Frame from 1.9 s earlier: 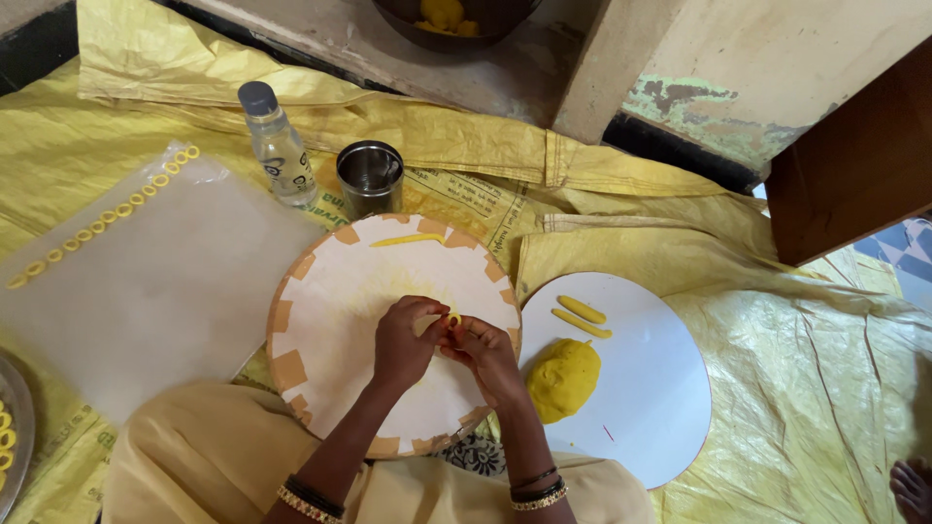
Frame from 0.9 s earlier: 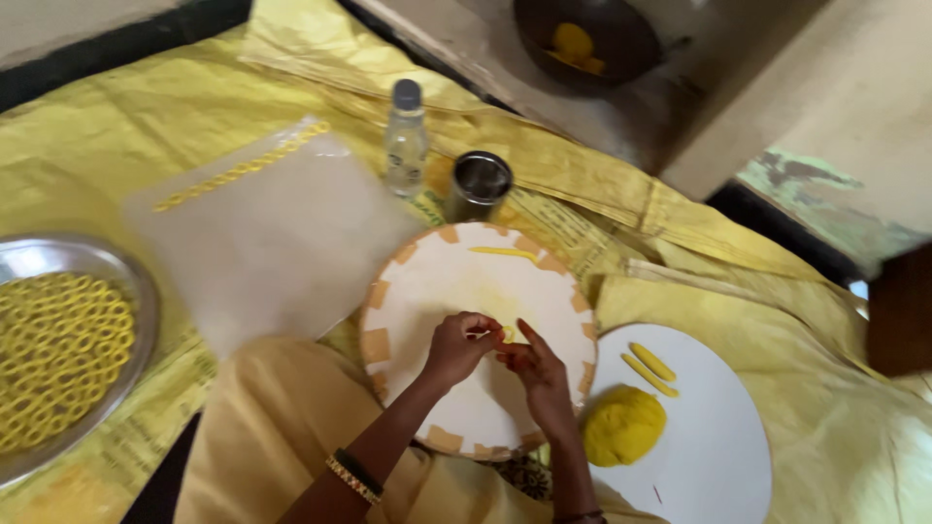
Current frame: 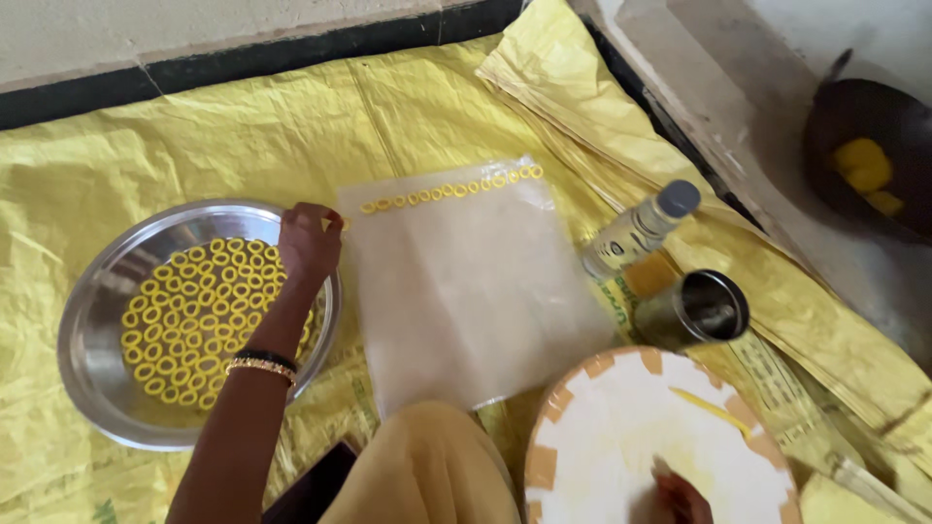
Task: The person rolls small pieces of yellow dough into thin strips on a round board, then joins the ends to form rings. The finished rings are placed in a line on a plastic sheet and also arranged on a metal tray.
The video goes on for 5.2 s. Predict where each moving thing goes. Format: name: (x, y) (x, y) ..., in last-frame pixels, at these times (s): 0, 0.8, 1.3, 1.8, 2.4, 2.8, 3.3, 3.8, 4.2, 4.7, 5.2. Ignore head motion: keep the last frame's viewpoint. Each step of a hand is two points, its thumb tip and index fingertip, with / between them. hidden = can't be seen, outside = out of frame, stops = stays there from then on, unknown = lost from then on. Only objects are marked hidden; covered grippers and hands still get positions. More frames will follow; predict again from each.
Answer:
left hand: (340, 220)/(335, 218) (348, 220)/(347, 210) (448, 264)/(447, 243) (615, 453)/(625, 410) (636, 451)/(632, 398) (635, 473)/(636, 411) outside/(614, 460) (642, 463)/(642, 399) (613, 455)/(632, 405) (570, 377)/(578, 337) (572, 375)/(552, 358)
right hand: (666, 459)/(678, 441) (660, 457)/(672, 443) (656, 468)/(668, 451) (642, 479)/(656, 459) (673, 506)/(684, 490) (678, 510)/(686, 491) (673, 489)/(677, 472) (678, 487)/(688, 469) (677, 482)/(684, 461) (672, 496)/(681, 475) (696, 511)/(700, 499)

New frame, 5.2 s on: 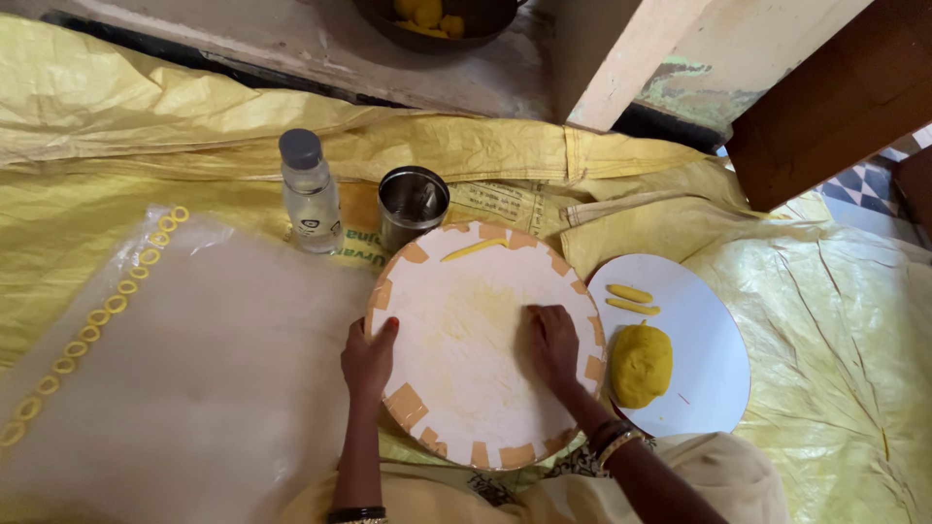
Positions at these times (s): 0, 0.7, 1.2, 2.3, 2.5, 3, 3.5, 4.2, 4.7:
long yellow dough strip: (473, 247) (480, 284) (503, 325) (488, 320) (481, 307) (513, 358) (488, 306) (498, 313) (514, 343)
left hand: (395, 321)/(373, 323) (403, 320)/(373, 326) (454, 314)/(433, 279) (443, 308)/(424, 280) (441, 308)/(424, 281) (444, 309)/(427, 280) (440, 312)/(424, 283) (446, 319)/(426, 287) (448, 319)/(428, 285)
right hand: (534, 316)/(530, 307) (502, 297)/(503, 282) (470, 352)/(473, 309) (446, 315)/(444, 273) (437, 283)/(440, 244) (496, 384)/(489, 338) (455, 279)/(458, 241) (477, 290)/(470, 255) (516, 349)/(513, 307)

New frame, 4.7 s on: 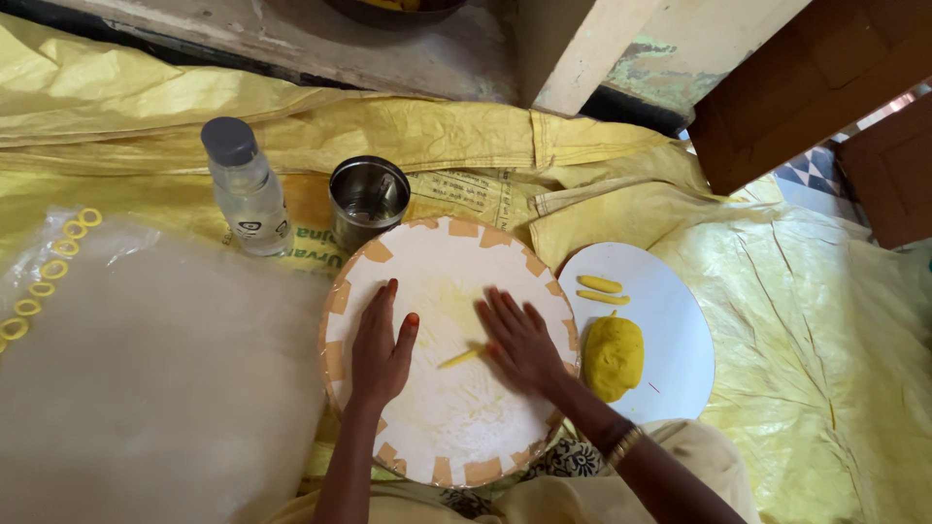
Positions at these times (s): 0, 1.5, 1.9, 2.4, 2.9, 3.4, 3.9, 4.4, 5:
long yellow dough strip: (486, 348) (475, 305) (488, 342) (478, 321) (490, 345) (475, 315) (488, 350) (463, 308) (485, 356)
right hand: (486, 344)/(482, 301) (457, 252)/(470, 214) (490, 327)/(486, 283) (448, 290)/(454, 247) (470, 350)/(464, 305) (438, 274)/(448, 235) (459, 366)/(449, 323) (418, 255)/(439, 216) (443, 379)/(444, 329)

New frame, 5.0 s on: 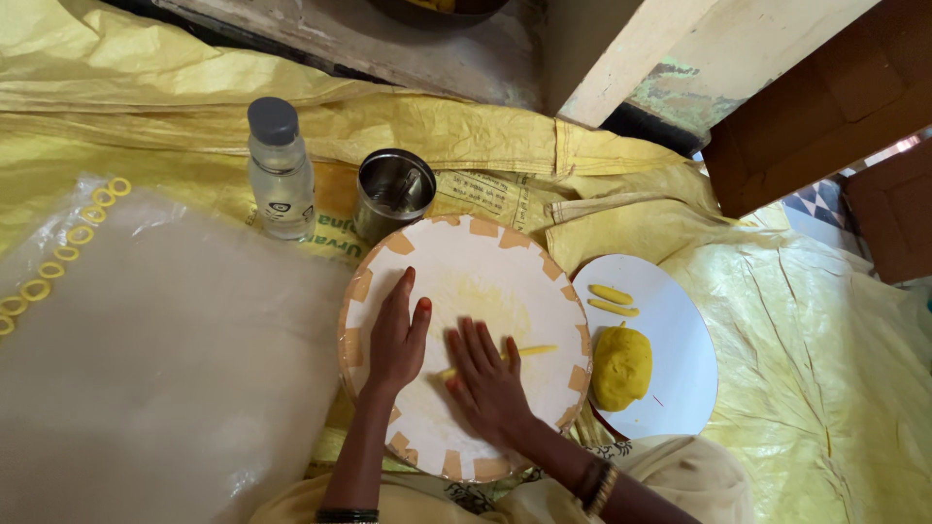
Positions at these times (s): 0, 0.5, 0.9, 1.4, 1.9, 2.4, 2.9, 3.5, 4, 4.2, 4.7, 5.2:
long yellow dough strip: (492, 358) (473, 316) (486, 371) (472, 317) (489, 365) (480, 318) (491, 368) (489, 348) (482, 331) (482, 306) (488, 364) (472, 298)
left hand: (426, 304)/(409, 272) (415, 298)/(401, 269) (411, 294)/(401, 266) (404, 296)/(387, 265) (408, 296)/(391, 265) (405, 301)/(389, 270) stops
right hand: (449, 378)/(453, 329) (417, 283)/(427, 242) (427, 406)/(429, 354) (440, 262)/(452, 225) (496, 369)/(489, 323) (472, 266)/(473, 230) (504, 356)/(498, 312) (495, 321)/(495, 280) (489, 283)/(494, 245) (480, 239)/(488, 206) (488, 381)/(492, 333) (455, 246)/(471, 214)

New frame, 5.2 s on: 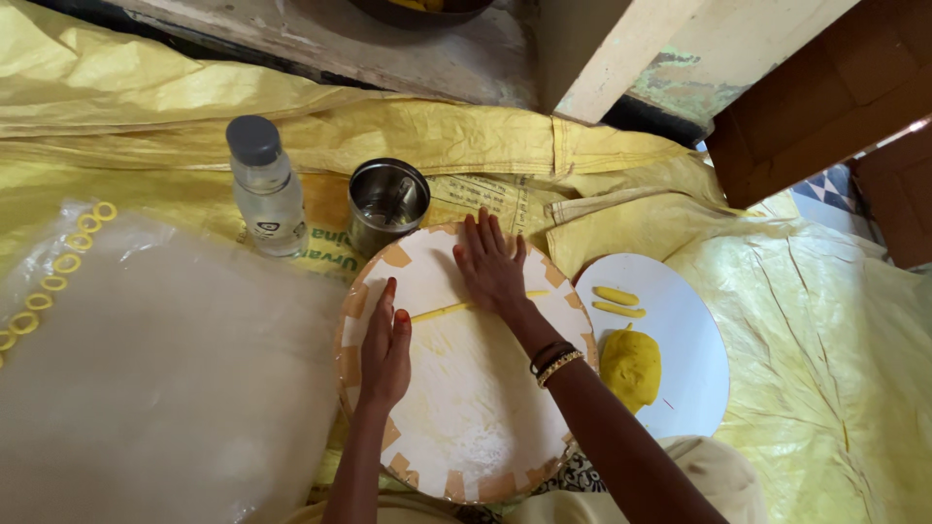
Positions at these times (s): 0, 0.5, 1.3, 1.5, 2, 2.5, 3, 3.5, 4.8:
long yellow dough strip: (475, 303) (490, 358) (479, 320) (490, 350) (476, 311) (493, 376) (476, 317) (493, 372) (480, 349)
right hand: (455, 250)/(470, 216) (467, 396)/(472, 342) (447, 319)/(450, 275) (463, 376)/(465, 324) (400, 270)/(423, 228) (423, 423)/(424, 367) (397, 276)/(415, 232) (474, 390)/(471, 341) (487, 329)/(480, 288)

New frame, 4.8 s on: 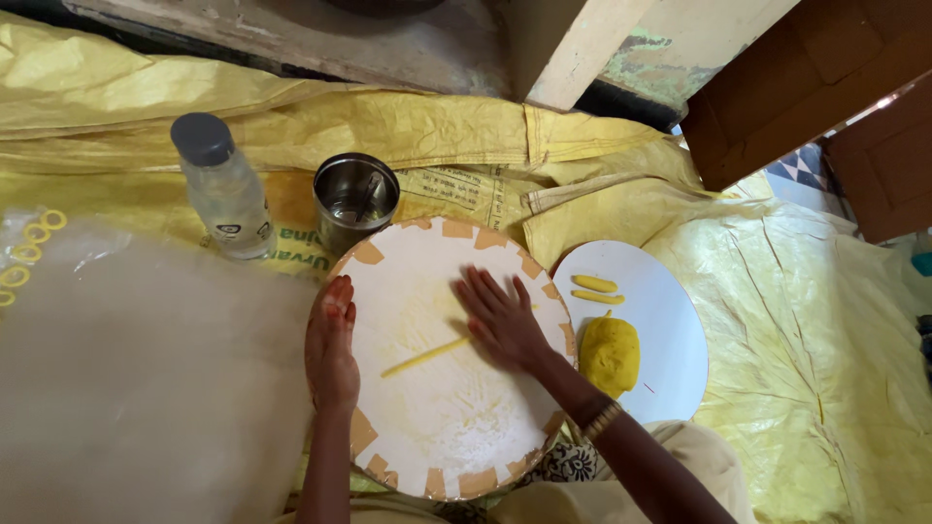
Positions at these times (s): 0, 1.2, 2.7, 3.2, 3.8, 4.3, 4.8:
long yellow dough strip: (462, 342) (458, 299) (484, 346) (460, 301) (478, 344) (456, 316) (456, 331)
left hand: (330, 309)/(337, 279) (326, 310)/(334, 281) (342, 295)/(349, 269) (340, 295)/(349, 268) (343, 290)/(351, 263) (334, 298)/(342, 268) (349, 323)/(333, 292)
right hand: (468, 322)/(460, 281) (464, 247)/(466, 212) (456, 333)/(458, 288) (388, 267)/(406, 223) (413, 378)/(409, 327) (363, 303)/(374, 252) (374, 344)/(377, 295)

